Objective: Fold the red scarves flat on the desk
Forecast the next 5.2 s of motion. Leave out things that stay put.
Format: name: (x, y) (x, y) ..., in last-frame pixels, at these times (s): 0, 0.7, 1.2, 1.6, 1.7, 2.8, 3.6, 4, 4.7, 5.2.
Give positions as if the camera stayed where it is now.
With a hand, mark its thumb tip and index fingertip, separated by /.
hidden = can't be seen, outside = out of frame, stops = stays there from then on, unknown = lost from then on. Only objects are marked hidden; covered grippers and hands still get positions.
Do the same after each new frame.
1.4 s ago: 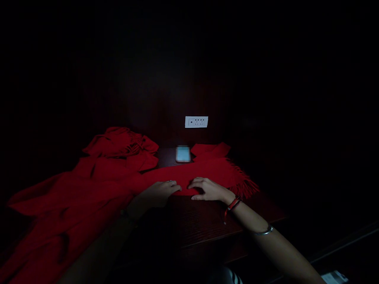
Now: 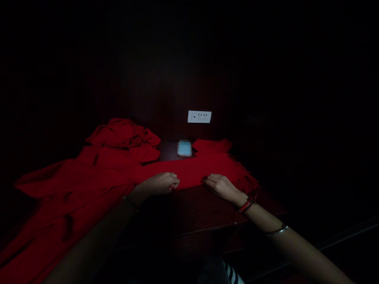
left hand: (170, 187)/(173, 191) (170, 186)/(175, 188) (171, 187)/(174, 190) (170, 184)/(173, 187) (169, 187)/(174, 191) (177, 188)/(182, 190) (174, 184)/(177, 186) (174, 186)/(177, 188) (178, 183)/(181, 186) (177, 173)/(178, 167)
right hand: (206, 186)/(203, 184) (209, 180)/(208, 181) (219, 185)/(215, 184) (219, 183)/(218, 183) (219, 184)/(217, 184) (207, 189)/(203, 187) (190, 192)/(187, 186) (188, 188)/(188, 188) (194, 195)/(190, 192) (193, 194)/(192, 194)

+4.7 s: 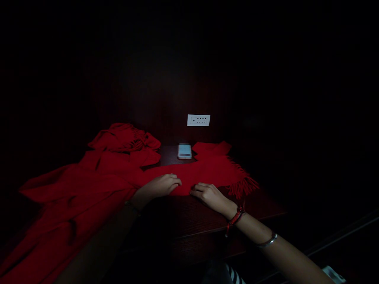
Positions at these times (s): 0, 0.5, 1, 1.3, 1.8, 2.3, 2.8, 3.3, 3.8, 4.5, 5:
left hand: (179, 185)/(182, 188) (178, 175)/(178, 169) (186, 168)/(187, 163) (179, 181)/(181, 169) (178, 195)/(180, 179) (175, 200)/(180, 190) (177, 196)/(182, 185) (173, 191)/(178, 181) (174, 191)/(179, 181) (176, 193)/(176, 179) (171, 168)/(172, 163)
right hand: (194, 196)/(190, 194) (193, 196)/(192, 196) (193, 196)/(192, 196) (194, 195)/(192, 196) (187, 196)/(184, 193) (190, 195)/(187, 194) (220, 192)/(211, 187) (215, 197)/(212, 182) (224, 188)/(222, 176) (213, 196)/(209, 180) (211, 158)/(206, 157)

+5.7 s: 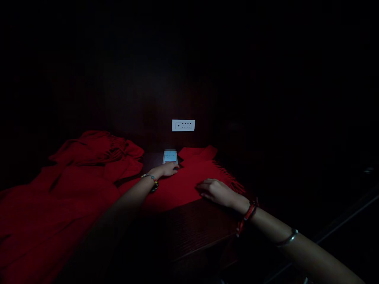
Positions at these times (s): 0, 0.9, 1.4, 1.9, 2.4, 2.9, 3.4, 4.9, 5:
red fringed scarf: (172, 189) (167, 191) (168, 187) (170, 172) (179, 182) (174, 182) (173, 188) (164, 193) (164, 194)
left hand: (176, 173)/(180, 170) (167, 175)/(167, 176) (168, 172)/(171, 172) (180, 153)/(183, 152) (210, 152)/(212, 151) (208, 160)/(209, 158) (169, 179)/(171, 176) (145, 194)/(151, 189) (144, 194)/(152, 190)
right hand: (201, 191)/(195, 187) (180, 207)/(179, 208) (178, 206)/(177, 205) (204, 181)/(197, 174) (235, 180)/(230, 176) (237, 184)/(232, 183) (198, 183)/(196, 184) (187, 197)/(186, 197) (187, 197)/(187, 198)

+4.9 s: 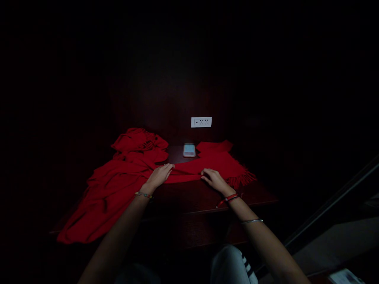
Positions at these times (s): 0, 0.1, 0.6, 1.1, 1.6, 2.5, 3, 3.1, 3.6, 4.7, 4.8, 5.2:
left hand: (171, 172)/(175, 170) (171, 172)/(176, 170) (176, 178)/(177, 177) (176, 184)/(174, 182) (175, 185)/(174, 186) (176, 187)/(174, 189) (171, 188)/(174, 188) (170, 188)/(174, 188) (174, 187)/(175, 186) (190, 177)/(187, 169) (191, 178)/(186, 169) (179, 169)/(177, 165)
right hand: (202, 177)/(201, 177) (202, 177)/(202, 179) (202, 177)/(202, 178) (203, 178)/(199, 176) (204, 181)/(200, 180) (210, 182)/(207, 183) (209, 182)/(209, 184) (209, 183)/(209, 184) (203, 185)/(200, 182) (199, 187)/(200, 188) (198, 184)/(199, 186) (192, 175)/(192, 167)

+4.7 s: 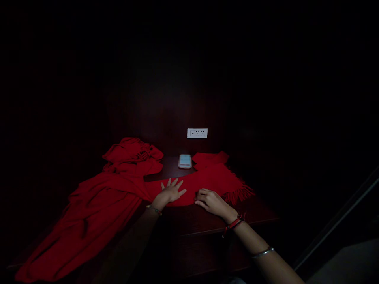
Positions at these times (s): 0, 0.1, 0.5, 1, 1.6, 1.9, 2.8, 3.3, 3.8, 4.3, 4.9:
left hand: (187, 190)/(183, 181) (188, 191)/(182, 181) (175, 181)/(173, 177) (177, 179)/(178, 176) (175, 179)/(173, 178) (169, 181)/(173, 177) (174, 202)/(177, 193) (172, 205)/(172, 202) (167, 197)/(170, 198) (167, 191)/(170, 194) (170, 207)/(170, 203)
right hand: (196, 202)/(196, 203) (195, 198)/(195, 200) (188, 187)/(188, 179) (189, 188)/(191, 174) (189, 188)/(191, 176) (189, 188)/(192, 178) (186, 206)/(182, 198) (188, 202)/(185, 201) (191, 201)/(184, 199) (189, 198)/(187, 199) (189, 206)/(187, 204)

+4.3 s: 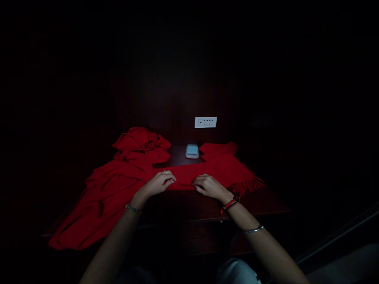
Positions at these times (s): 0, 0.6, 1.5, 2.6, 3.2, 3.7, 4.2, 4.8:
left hand: (173, 180)/(176, 182) (176, 195)/(177, 191) (172, 187)/(178, 191) (182, 182)/(182, 179) (182, 173)/(183, 171) (192, 174)/(195, 172) (204, 178)/(208, 173) (204, 170)/(203, 165)
right hand: (195, 187)/(193, 188) (195, 195)/(193, 193) (196, 188)/(195, 190) (203, 195)/(198, 194) (203, 194)/(197, 193) (204, 194)/(197, 193) (206, 190)/(203, 187) (206, 189)/(203, 186)

